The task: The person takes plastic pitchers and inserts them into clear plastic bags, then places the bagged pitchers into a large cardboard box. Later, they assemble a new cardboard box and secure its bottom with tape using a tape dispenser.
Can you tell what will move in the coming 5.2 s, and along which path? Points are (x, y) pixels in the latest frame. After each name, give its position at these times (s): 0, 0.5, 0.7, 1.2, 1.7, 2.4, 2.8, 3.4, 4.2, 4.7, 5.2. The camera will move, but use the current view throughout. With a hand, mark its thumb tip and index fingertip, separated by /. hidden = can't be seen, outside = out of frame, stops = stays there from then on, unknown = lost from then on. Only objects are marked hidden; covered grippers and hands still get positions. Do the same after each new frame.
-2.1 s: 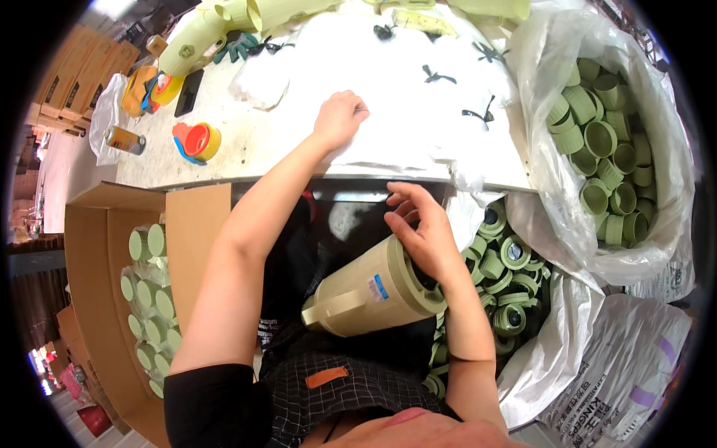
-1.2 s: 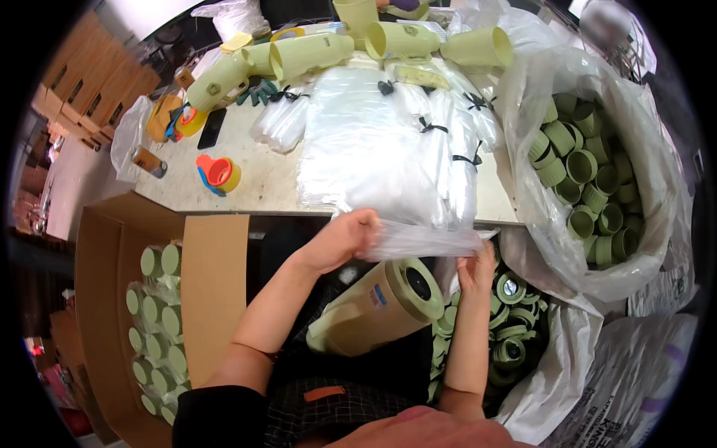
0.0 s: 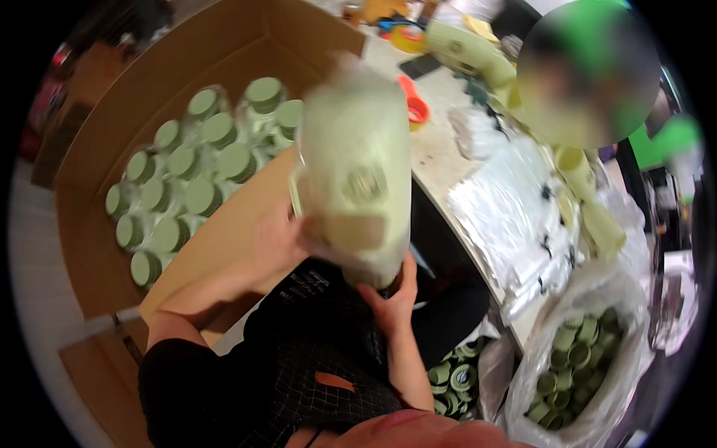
light green plastic pitcher: (356, 179) (240, 62) (228, 77) (274, 72) (274, 72) (274, 72) (274, 72) hidden hidden hidden hidden
clear plastic bag: (354, 157) (241, 67) (229, 85) (238, 96) (238, 96) (238, 96) (238, 96) hidden hidden hidden hidden
large cardboard box: (196, 168) (196, 168) (196, 168) (224, 161) (211, 145) (167, 175) (192, 196) (186, 220) (191, 201) (197, 201) (214, 194)
left hand: (305, 229)/(309, 208) (220, 82)/(224, 92) (213, 100)/(208, 103) (290, 262)/(315, 237) (273, 98)/(264, 88) (249, 244)/(246, 242) (194, 180)/(188, 134) (84, 221)/(68, 221) (213, 171)/(203, 162) (238, 227)/(229, 222) (260, 175)/(255, 169)
right hand: (356, 288)/(393, 243) (359, 272)/(371, 242) (382, 317)/(388, 307) (380, 310)/(387, 298) (366, 318)/(366, 305) (414, 85)/(395, 76) (243, 197)/(227, 165) (208, 179)/(198, 144) (230, 236)/(208, 232) (235, 223)/(239, 215) (317, 236)/(323, 222)

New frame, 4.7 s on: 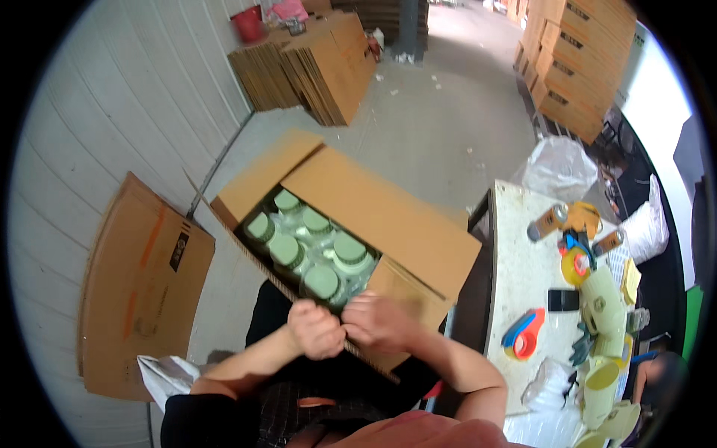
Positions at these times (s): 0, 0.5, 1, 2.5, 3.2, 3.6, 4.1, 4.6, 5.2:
large cardboard box: (336, 252) (352, 252) (362, 241) (426, 101) stops
large cardboard box: (146, 291) (146, 291) (146, 291) (146, 291) (128, 265) (139, 272) (150, 163) (292, 79) (218, 84)
left hand: (347, 335)/(345, 329) (394, 290)/(395, 281) (358, 295)/(357, 269) (293, 272)/(298, 257) (127, 259)/(113, 255) (133, 280)/(132, 279) (122, 216)/(125, 209) (242, 164)/(249, 148) (192, 101)/(189, 106)
right hand: (347, 329)/(355, 326) (383, 391)/(395, 393) (349, 342)/(360, 313) (394, 237)/(384, 237) (259, 305)/(266, 312) (242, 295)/(248, 301) (242, 258)/(254, 254) (271, 134)/(323, 121) (331, 113)/(381, 82)

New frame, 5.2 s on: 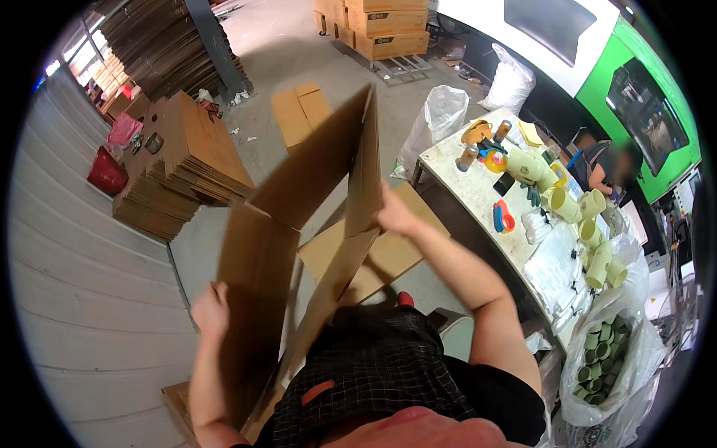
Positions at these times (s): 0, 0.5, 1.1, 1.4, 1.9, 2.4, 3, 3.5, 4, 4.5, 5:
large cardboard box: (303, 252) (346, 200) (372, 175) (373, 176) (394, 211) (401, 221) (422, 211) (394, 242) (387, 231) (391, 235) (381, 233)
orange and blue tape dispenser: (503, 217) (503, 217) (503, 217) (503, 217) (503, 217) (503, 217) (503, 217) (498, 225) (400, 215) (390, 216) (380, 211)
left hand: (222, 283)/(215, 290) (269, 211)/(256, 196) (288, 185)/(293, 174) (320, 236)/(308, 226) (357, 249)/(356, 227) (351, 231)/(337, 219) (405, 242)/(415, 219) (348, 227)/(341, 200) (364, 225)/(356, 199) (356, 206)/(368, 213) (351, 204)/(355, 208)
right hand: (372, 212)/(376, 173) (386, 288)/(381, 265) (492, 209)/(488, 204) (492, 239)/(488, 236) (429, 279)/(428, 275) (414, 274)/(411, 271) (447, 195)/(459, 190) (491, 232)/(496, 235) (416, 213)/(425, 219) (399, 218)/(410, 221) (387, 218)/(395, 213)

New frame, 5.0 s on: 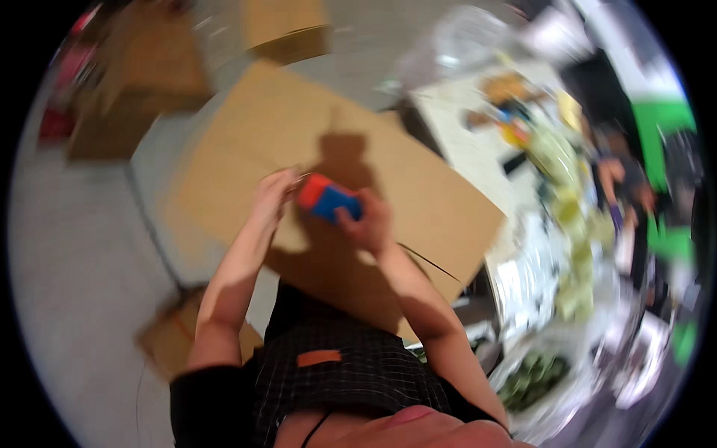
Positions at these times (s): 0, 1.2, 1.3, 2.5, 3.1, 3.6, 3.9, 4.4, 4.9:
large cardboard box: (336, 202) (326, 223) (325, 223) (301, 197) (320, 167) (326, 157) (326, 157) (326, 157) (321, 173)
orange and blue tape dispenser: (328, 199) (462, 271) (479, 287) (499, 227) stops
left hand: (294, 176)/(299, 181) (216, 112)/(200, 110) (214, 111)/(198, 109) (108, 261)/(119, 244) (224, 264)/(238, 262) (382, 171)/(383, 152) (514, 157)/(506, 143) (516, 172)/(512, 153) (368, 251)/(358, 229)
right hand: (337, 210)/(352, 201) (465, 304)/(465, 269) (484, 315)/(483, 281) (422, 305)/(452, 295) (380, 317)/(391, 309) (443, 310)/(443, 308) (450, 323)/(449, 320) (437, 348)/(433, 350) (480, 338)/(485, 335)

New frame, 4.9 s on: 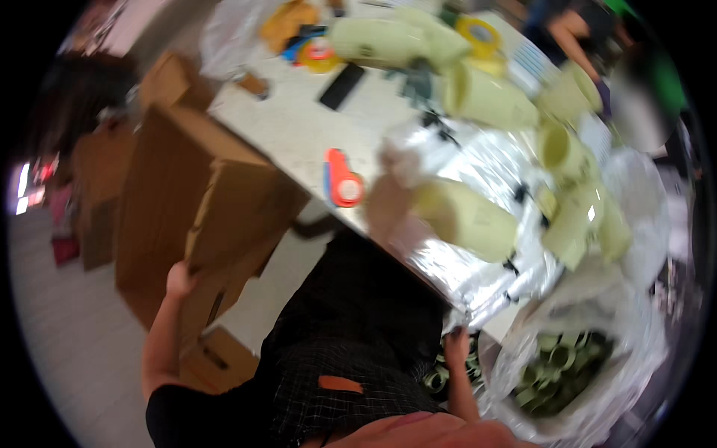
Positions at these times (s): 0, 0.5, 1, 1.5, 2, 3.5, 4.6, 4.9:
large cardboard box: (202, 218) (198, 223) (200, 226) (195, 242) (213, 219) (245, 218) (228, 233) (219, 245)
light green plastic pitcher: (468, 218) (345, 238) (384, 174) (355, 85) stops
white sack of green bases: (454, 370) (454, 370) (454, 370) (454, 370) (454, 370) (442, 372) (435, 378) (435, 378)
left hand: (202, 276)/(193, 260) (222, 269)/(211, 256) (189, 274)/(180, 256) (202, 310)/(197, 299) (237, 258)/(224, 239) (272, 229)/(255, 207) (267, 242)/(253, 224) (389, 204)/(403, 185)
right hand: (448, 332)/(457, 326) (339, 285)/(363, 257) (378, 256)/(372, 236) (220, 251)/(212, 239) (280, 273)/(277, 259) (363, 384)/(363, 385) (449, 316)/(467, 319) (453, 310)/(471, 308)

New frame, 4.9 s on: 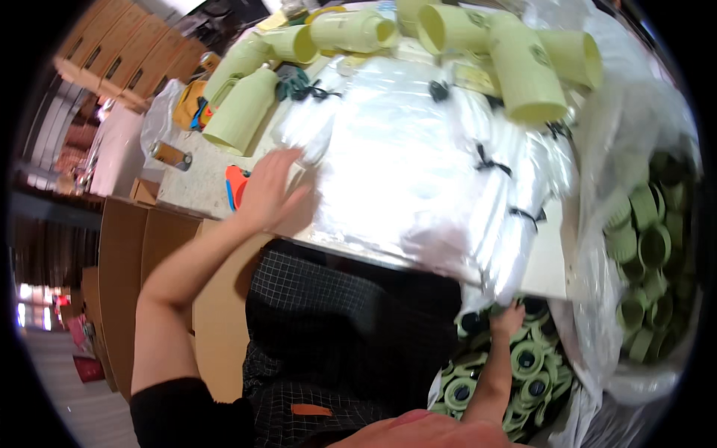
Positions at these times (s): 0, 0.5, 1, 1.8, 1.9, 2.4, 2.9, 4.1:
light green plastic pitcher: (241, 110) (249, 110) (292, 211) (364, 364) (365, 363) (359, 362) (341, 378) (354, 370)
green cup-shaped pitcher cap: hidden (477, 366) (466, 355) (353, 383) (342, 384) (299, 387) hidden (296, 361)
round green pitcher base: hidden hidden hidden (494, 364) (494, 363) (497, 363) (376, 393) (404, 378)
left hand: (302, 187)/(299, 152) (227, 119)/(225, 128) (196, 219)/(213, 207) (336, 333)/(356, 286) (331, 381)/(333, 317) (315, 363)/(325, 346) (311, 375)/(326, 350) (407, 193)/(405, 198)
right hand: (494, 315)/(515, 300) (483, 375)/(505, 350) (460, 401)/(531, 320) (492, 369)/(482, 364) (491, 370)/(485, 364) (491, 388)/(518, 355) (359, 424)/(379, 384) (407, 354)/(411, 330)

